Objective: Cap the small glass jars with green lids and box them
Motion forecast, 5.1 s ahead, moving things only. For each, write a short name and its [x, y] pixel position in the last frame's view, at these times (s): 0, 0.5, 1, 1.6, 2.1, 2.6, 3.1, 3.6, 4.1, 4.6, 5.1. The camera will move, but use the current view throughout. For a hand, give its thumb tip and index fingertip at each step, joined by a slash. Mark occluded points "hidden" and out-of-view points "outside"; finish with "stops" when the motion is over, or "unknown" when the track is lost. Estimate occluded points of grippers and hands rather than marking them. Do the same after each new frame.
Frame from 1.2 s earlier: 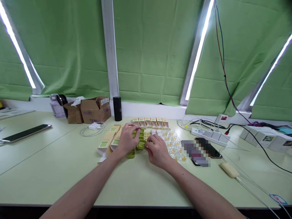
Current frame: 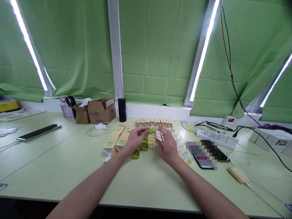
green square lid: [152, 131] [152, 136] [155, 133] [152, 131] [144, 126] [144, 125] [144, 125] [146, 127] [147, 129] [149, 132] [150, 133]
small white jar: hidden hidden [160, 150] [160, 150] [160, 150] [161, 150] [159, 144] [163, 132] [160, 129] [160, 132] [159, 133]
left hand: [140, 131]/[141, 130] [141, 131]/[142, 138] [141, 138]/[142, 127] [144, 138]/[143, 128] [134, 130]/[133, 128] [134, 129]/[132, 128] [134, 129]/[133, 127] [137, 131]/[136, 125] [140, 135]/[137, 126] [142, 139]/[139, 129] [143, 140]/[141, 131]
right hand: [149, 139]/[147, 130] [146, 140]/[143, 132] [147, 136]/[146, 132] [151, 132]/[147, 133] [153, 136]/[151, 136] [151, 152]/[150, 147] [150, 146]/[150, 142] [156, 133]/[153, 133] [148, 133]/[150, 126] [150, 133]/[150, 129] [148, 135]/[148, 131]

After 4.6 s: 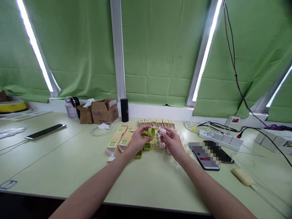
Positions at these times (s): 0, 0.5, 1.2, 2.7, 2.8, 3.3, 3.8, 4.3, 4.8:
green square lid: [151, 132] [152, 134] [153, 136] [148, 131] [149, 130] [149, 129] [153, 131] [155, 134] [156, 136]
small white jar: [162, 132] [161, 134] [159, 136] hidden hidden [162, 154] stops
small pale yellow insert: hidden hidden hidden [153, 147] [153, 147] [159, 135] [163, 130] [160, 133] [158, 136]
left hand: [144, 139]/[141, 129] [145, 140]/[143, 131] [145, 142]/[144, 132] [140, 136]/[139, 128] [141, 136]/[139, 128] [142, 135]/[139, 127] [145, 137]/[143, 128] [147, 140]/[145, 130] [149, 143]/[147, 133]
right hand: [152, 133]/[152, 130] [150, 135]/[150, 131] [148, 137]/[148, 135] [146, 152]/[146, 153] [146, 153]/[146, 155] [150, 137]/[152, 136] [157, 129]/[155, 131] [150, 137]/[150, 135] [152, 138]/[148, 137]

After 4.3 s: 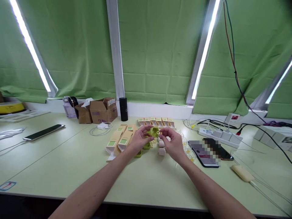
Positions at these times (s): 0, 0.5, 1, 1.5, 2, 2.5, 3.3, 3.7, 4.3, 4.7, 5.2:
left hand: [147, 139]/[144, 128] [148, 142]/[146, 132] [148, 143]/[146, 132] [148, 143]/[147, 133] [145, 137]/[142, 128] [143, 129]/[144, 128] [144, 136]/[143, 137] stops
right hand: [150, 135]/[149, 133] [151, 136]/[147, 136] [151, 137]/[149, 137] [150, 137]/[148, 140] [151, 138]/[149, 127] [151, 136]/[151, 128] [150, 139]/[147, 132] stops

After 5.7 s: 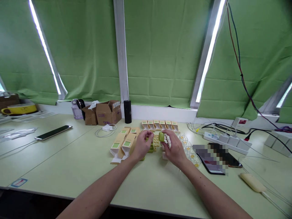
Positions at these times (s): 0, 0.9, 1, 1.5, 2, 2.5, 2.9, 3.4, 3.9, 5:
left hand: [144, 135]/[144, 137] [149, 140]/[150, 132] [148, 140]/[149, 132] [148, 141]/[150, 132] [147, 141]/[149, 132] [147, 141]/[150, 132] [147, 140]/[150, 132] [148, 139]/[149, 131] [145, 134]/[145, 140] [150, 143]/[151, 131]
right hand: [154, 142]/[152, 133] [154, 142]/[153, 133] [154, 141]/[153, 135] [154, 142]/[149, 137] [154, 142]/[148, 137] [154, 142]/[148, 139] [154, 142]/[148, 138] [154, 141]/[151, 132] [154, 143]/[149, 133] [154, 137]/[152, 132]

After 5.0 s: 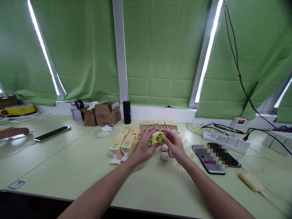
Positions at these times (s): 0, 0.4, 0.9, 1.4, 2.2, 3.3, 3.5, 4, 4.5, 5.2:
green square lid: [159, 137] [158, 134] [151, 131] [150, 130] [155, 134] [158, 136] [159, 138] [159, 138] [159, 137] [156, 136]
small white jar: [165, 156] [165, 156] [164, 156] [161, 148] [166, 136] [164, 137] [164, 138] [164, 138] [163, 138] [160, 139]
left hand: [149, 143]/[150, 131] [148, 141]/[147, 131] [142, 133]/[142, 129] [141, 132]/[140, 127] [144, 135]/[145, 130] [150, 140]/[147, 133] [151, 142]/[148, 134] [152, 142]/[147, 137] [150, 142]/[150, 132] [151, 140]/[151, 132]
right hand: [153, 138]/[151, 132] [155, 136]/[155, 137] [155, 159]/[154, 153] [151, 151]/[150, 146] [155, 139]/[156, 133] [151, 139]/[152, 138] [152, 138]/[152, 137] [152, 137]/[150, 134] [151, 137]/[151, 137] [153, 143]/[146, 136]

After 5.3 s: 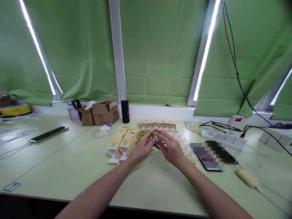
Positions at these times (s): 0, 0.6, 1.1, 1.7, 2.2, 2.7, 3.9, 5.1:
right hand: [150, 141]/[144, 135] [149, 143]/[144, 135] [150, 142]/[145, 136] [151, 141]/[146, 135] [151, 142]/[145, 136] [151, 142]/[146, 136] [150, 142]/[144, 135] [153, 133]/[152, 135]

